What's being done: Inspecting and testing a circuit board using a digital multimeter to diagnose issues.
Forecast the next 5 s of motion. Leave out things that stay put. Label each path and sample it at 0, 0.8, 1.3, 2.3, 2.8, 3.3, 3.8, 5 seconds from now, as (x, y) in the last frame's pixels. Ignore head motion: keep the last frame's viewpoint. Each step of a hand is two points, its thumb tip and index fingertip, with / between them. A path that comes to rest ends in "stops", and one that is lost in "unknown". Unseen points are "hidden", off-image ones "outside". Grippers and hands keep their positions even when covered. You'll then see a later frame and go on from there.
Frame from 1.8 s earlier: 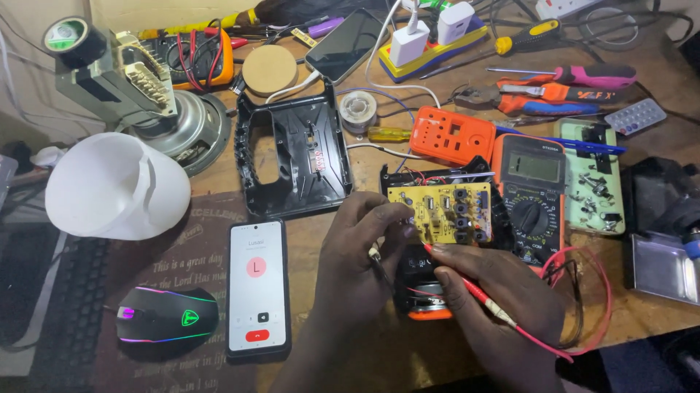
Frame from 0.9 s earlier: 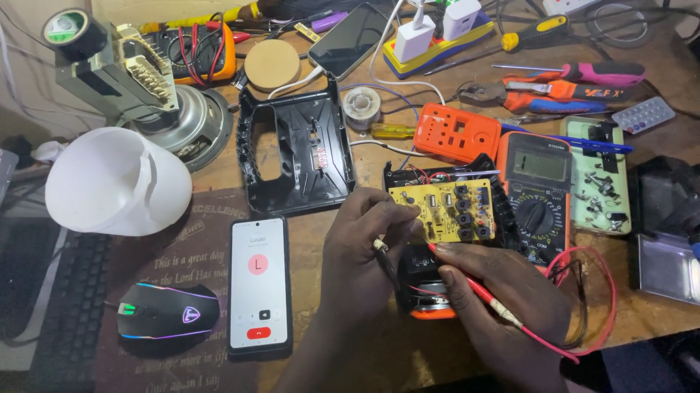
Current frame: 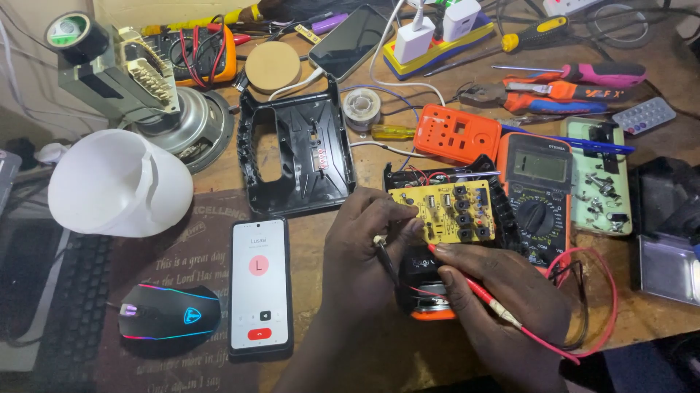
black multimeter probe: (386, 260) (396, 252) (398, 257) (391, 244) (389, 247) (386, 249) (349, 267) (363, 270)
left hand: (421, 221)/(417, 218) (423, 218)/(416, 225) (413, 227)/(421, 220) (426, 215)/(406, 224) (426, 220)/(421, 219) (428, 223)/(420, 221) (368, 243)/(375, 239) (395, 265)/(399, 253)

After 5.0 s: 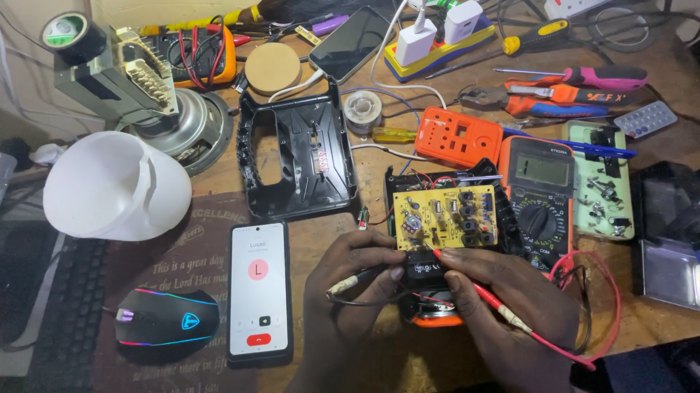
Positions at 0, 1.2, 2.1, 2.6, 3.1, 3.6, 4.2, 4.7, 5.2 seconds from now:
red multimeter probe: (485, 294) (488, 293) (491, 296) (500, 295) (559, 244) (554, 237) (525, 239) (522, 229) (536, 259)
black multimeter probe: (365, 275) (366, 270) (366, 266) (368, 270) (370, 277) (355, 277) (371, 284) (371, 302) (371, 295)
yellow circuit board: (445, 217) (445, 217) (445, 217) (445, 217) (450, 218) (454, 231) (457, 245) (459, 246) (454, 241)
left hand: (398, 270)/(403, 257) (395, 265)/(398, 251) (396, 259)/(402, 253) (400, 263)/(402, 251) (402, 270)/(404, 253) (392, 269)/(399, 253) (408, 280)/(411, 267) (409, 286)/(413, 274) (408, 278)/(407, 269)
right hand: (452, 273)/(444, 255) (457, 272)/(449, 258) (459, 278)/(450, 258) (468, 276)/(456, 258) (524, 240)/(520, 208) (508, 248)/(509, 200) (506, 240)/(477, 211) (511, 247)/(486, 210) (520, 271)/(501, 238)

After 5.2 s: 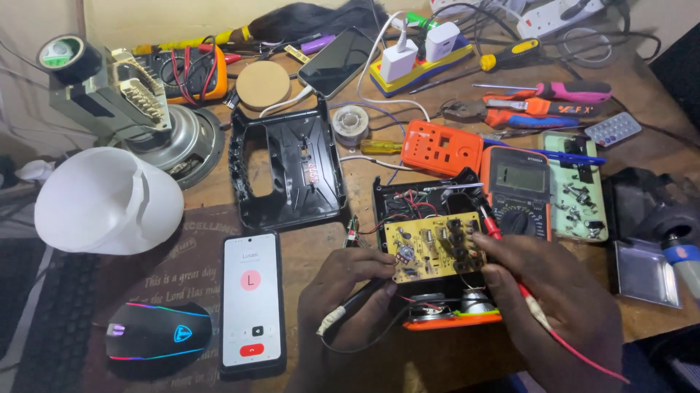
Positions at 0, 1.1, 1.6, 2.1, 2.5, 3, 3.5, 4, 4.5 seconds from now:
red multimeter probe: (509, 262) (477, 322) (479, 319) (483, 322) (482, 314) (485, 321) (501, 321) (487, 314) (482, 309)
yellow circuit board: (434, 247) (440, 242) (443, 248) (447, 246) (444, 242) (444, 250) (450, 242) (447, 243) (441, 241)
left hand: (392, 284)/(391, 275) (404, 289)/(403, 278) (404, 296)/(400, 286) (404, 295)/(404, 282) (405, 293)/(402, 277) (404, 288)/(401, 281) (411, 285)/(406, 278) (408, 292)/(406, 281) (404, 287)/(402, 273)
right hand: (495, 273)/(477, 243) (460, 305)/(451, 303) (463, 299)/(455, 296) (467, 299)/(460, 297) (470, 294)/(459, 293) (474, 296)/(462, 289) (478, 293)/(466, 287) (473, 295)/(460, 289) (468, 290)/(458, 284)

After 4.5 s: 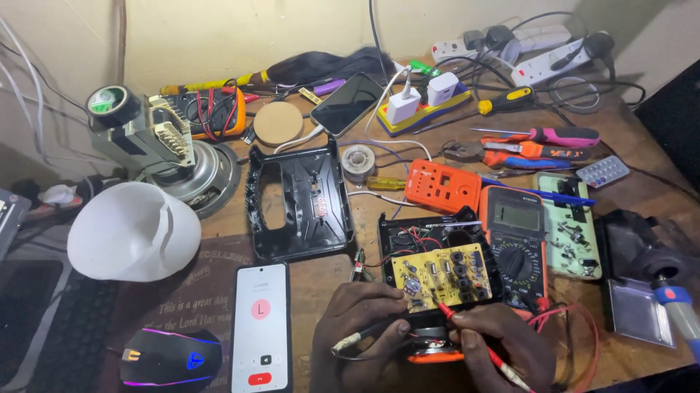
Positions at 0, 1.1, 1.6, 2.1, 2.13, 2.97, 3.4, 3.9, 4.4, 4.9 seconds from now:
red multimeter probe: (479, 343) (483, 343) (483, 343) (483, 343) (483, 342) (486, 344) (484, 337) (481, 332) stops

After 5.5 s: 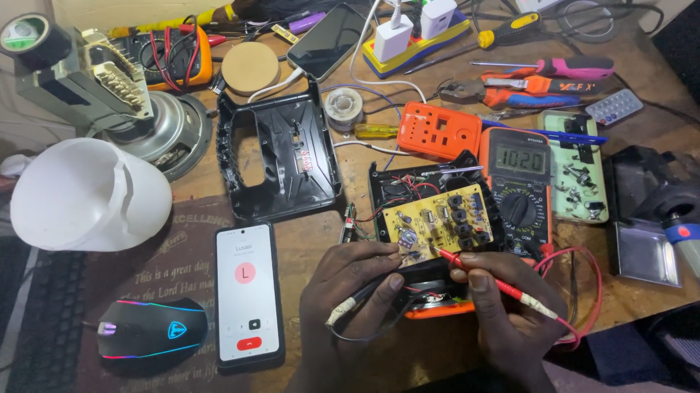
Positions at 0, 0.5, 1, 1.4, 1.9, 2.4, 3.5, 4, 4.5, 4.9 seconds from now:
black multimeter probe: (364, 294) (365, 293) (366, 292) (365, 293) (366, 293) (374, 292) (383, 283) (380, 284) (380, 288) (372, 279)
left hand: (396, 275)/(399, 263) (398, 275)/(401, 265) (397, 275)/(399, 265) (398, 275)/(399, 265) (399, 275)/(401, 263) (407, 275)/(409, 256) (414, 263)/(417, 247) (414, 265)/(415, 253) (409, 269)/(414, 256) (402, 264)/(406, 250)

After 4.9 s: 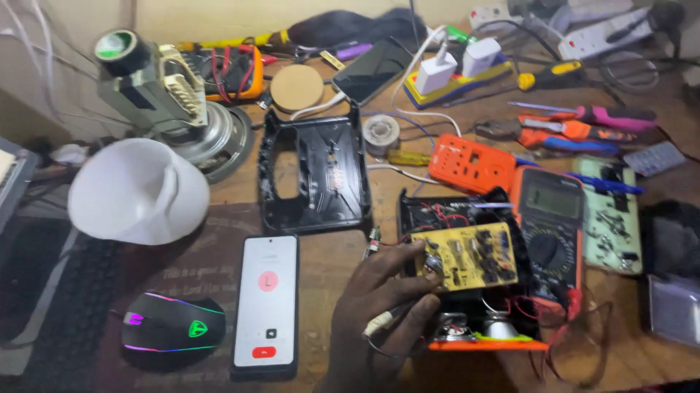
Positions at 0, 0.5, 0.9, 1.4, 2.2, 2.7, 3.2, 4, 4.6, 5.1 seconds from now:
red multimeter probe: hidden (569, 377) (526, 339) (505, 349) (512, 345) (513, 346) (516, 346) (534, 329) stops
black multimeter probe: (401, 309) (411, 318) (409, 319) (412, 321) (416, 320) stops
yellow circuit board: (464, 257) (474, 269) (472, 268) (472, 265) (474, 264) (477, 266) stops
left hand: (433, 299)/(437, 285) (440, 307)/(444, 287) (438, 307)/(443, 286) (439, 307)/(444, 289) (445, 307)/(448, 288) (450, 306)/(454, 287) (451, 306)/(455, 287) (454, 313)/(456, 295) stops
right hand: (577, 389)/(546, 356) (665, 346)/(585, 330) (502, 332)/(507, 311) (496, 328)/(496, 331) (505, 327)/(505, 329) (505, 327)/(503, 329) (505, 329)/(504, 329) (511, 310)/(511, 313) stops

